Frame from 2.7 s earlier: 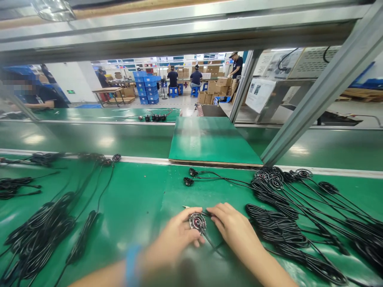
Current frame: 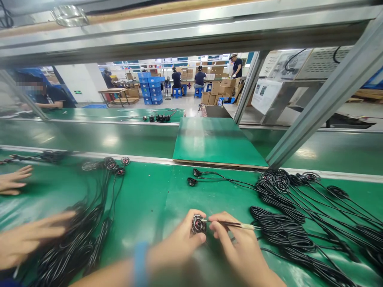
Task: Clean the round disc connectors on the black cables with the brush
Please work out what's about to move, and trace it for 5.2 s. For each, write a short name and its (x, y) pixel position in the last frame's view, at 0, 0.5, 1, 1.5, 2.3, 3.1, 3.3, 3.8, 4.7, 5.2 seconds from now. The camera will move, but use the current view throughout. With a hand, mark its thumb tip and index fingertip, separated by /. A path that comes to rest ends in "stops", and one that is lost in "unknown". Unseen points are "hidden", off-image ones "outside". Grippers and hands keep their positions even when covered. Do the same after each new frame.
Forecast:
thin black brush with white tips: (229, 223) (227, 228) (224, 223) (218, 219) (219, 227) (214, 221) (209, 230) (221, 224) (227, 229) (210, 235)
black cable with round disc connector: (199, 224) (200, 226) (197, 224) (199, 229) (196, 225) (198, 232) (198, 232) (197, 228) stops
left hand: (210, 238)/(207, 222) (212, 239)/(208, 223) (210, 234)/(206, 222) (209, 245)/(209, 228) (211, 236)/(207, 225) (205, 249)/(209, 232) (205, 248)/(207, 234) (211, 244)/(208, 230) (211, 240)/(207, 224) (209, 240)/(208, 222)
right hand: (215, 225)/(208, 226) (214, 224)/(207, 224) (213, 220)/(206, 221) (208, 221)/(203, 231) (208, 227)/(201, 226) (205, 224)/(202, 236) (203, 230)/(200, 241) (212, 227)/(205, 230) (213, 227)/(209, 225) (204, 229)/(198, 231)

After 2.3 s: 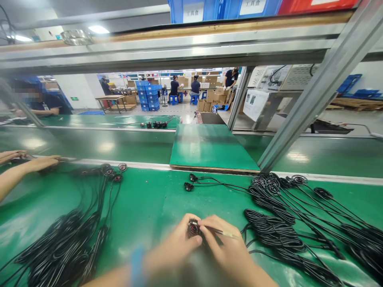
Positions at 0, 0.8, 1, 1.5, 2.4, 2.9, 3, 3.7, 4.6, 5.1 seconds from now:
thin black brush with white tips: (214, 230) (210, 224) (206, 233) (216, 227) (223, 231) (206, 238) (226, 226) (215, 230) (202, 217) (198, 216)
black cable with round disc connector: (193, 229) (195, 236) (194, 236) (193, 232) (194, 229) (194, 229) (196, 230) (194, 233) (189, 238) (186, 249)
left hand: (207, 238)/(203, 228) (202, 252)/(205, 235) (202, 251)/(203, 237) (207, 246)/(204, 232) (207, 242)/(203, 227) (205, 243)/(204, 225) (206, 242)/(204, 226) (208, 245)/(205, 230) (202, 236)/(201, 241) (194, 189)/(188, 182)
right hand: (204, 229)/(197, 229) (201, 227)/(198, 239) (199, 233)/(196, 244) (207, 229)/(201, 232) (209, 229)/(204, 227) (199, 232)/(194, 234) (209, 224)/(204, 224) (205, 229)/(200, 236) (205, 214)/(205, 220) (264, 195)/(268, 194)

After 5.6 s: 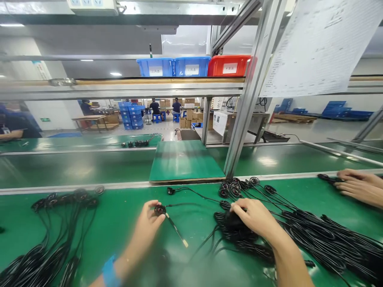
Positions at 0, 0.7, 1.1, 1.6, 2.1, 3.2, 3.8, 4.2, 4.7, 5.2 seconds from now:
black cable with round disc connector: (160, 210) (164, 221) (164, 223) (162, 223) (163, 223) (162, 235) (161, 231) (161, 226) stops
left hand: (164, 212)/(158, 203) (164, 229)/(167, 212) (162, 224)/(168, 216) (161, 220)/(168, 218) (161, 223)/(169, 217) (162, 223)/(168, 253) (161, 217)/(170, 240) (162, 220)/(170, 222) stops
right hand: (232, 200)/(231, 206) (180, 232)/(176, 223) (182, 232)/(177, 227) (181, 231)/(176, 229) (182, 233)/(178, 238) (179, 239)/(174, 236) (182, 244)/(173, 234) (178, 238)/(174, 235) (178, 238)/(174, 241) (179, 237)/(176, 236)

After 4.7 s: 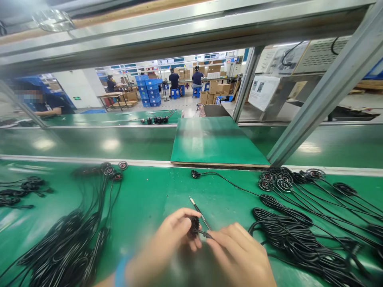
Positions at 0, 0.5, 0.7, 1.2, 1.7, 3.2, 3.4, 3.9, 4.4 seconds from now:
black cable with round disc connector: (194, 226) (195, 227) (194, 222) (196, 225) (196, 226) (202, 231) (202, 231) (200, 231) (195, 233)
left hand: (192, 217)/(200, 216) (191, 215)/(202, 219) (192, 216)/(198, 210) (198, 229)/(202, 213) (204, 236)/(204, 219) (201, 234)/(206, 218) stops
right hand: (214, 242)/(209, 245) (215, 240)/(209, 236) (214, 240)/(207, 239) (215, 234)/(216, 253) (216, 242)/(219, 256) (217, 236)/(213, 235) (216, 235)/(215, 238) (212, 243)/(206, 235) (211, 245)/(203, 240)

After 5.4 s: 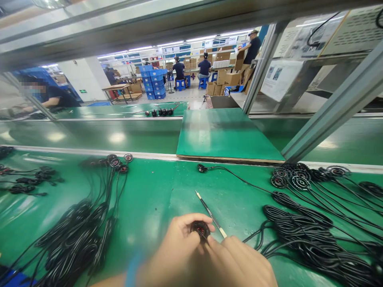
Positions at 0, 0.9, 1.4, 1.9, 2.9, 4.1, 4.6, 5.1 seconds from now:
black cable with round disc connector: (200, 232) (205, 234) (203, 231) (202, 234) (200, 234) (205, 233) (209, 228) (212, 229)
left hand: (206, 237)/(214, 222) (206, 237)/(210, 217) (211, 238)/(212, 226) (209, 237)/(209, 230) (208, 238)/(208, 235) (205, 237)/(212, 236) (221, 242)/(213, 217) (217, 242)/(218, 213)
right hand: (212, 247)/(211, 252) (218, 245)/(215, 249) (215, 245)/(214, 243) (214, 244)/(214, 251) (218, 247)/(212, 245) (218, 245)/(212, 239) (218, 228)/(217, 243) (226, 222)/(217, 213)

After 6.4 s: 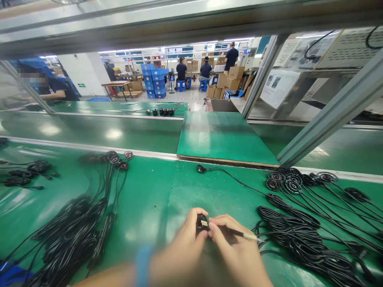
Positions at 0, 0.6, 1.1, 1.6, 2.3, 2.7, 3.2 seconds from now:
thin black brush with white tips: (229, 230) (229, 229) (225, 225) (228, 235) (233, 218) (223, 233) (215, 230)
left hand: (207, 231)/(209, 218) (210, 229)/(208, 217) (208, 234)/(211, 223) (207, 240)/(210, 226) (206, 241)/(208, 225) (206, 241)/(208, 226) (207, 241)/(206, 227)
right hand: (211, 224)/(209, 228) (212, 225)/(208, 224) (211, 222)/(205, 226) (212, 230)/(206, 234) (217, 218)/(213, 221) (209, 228)/(202, 231) (206, 228)/(203, 234)

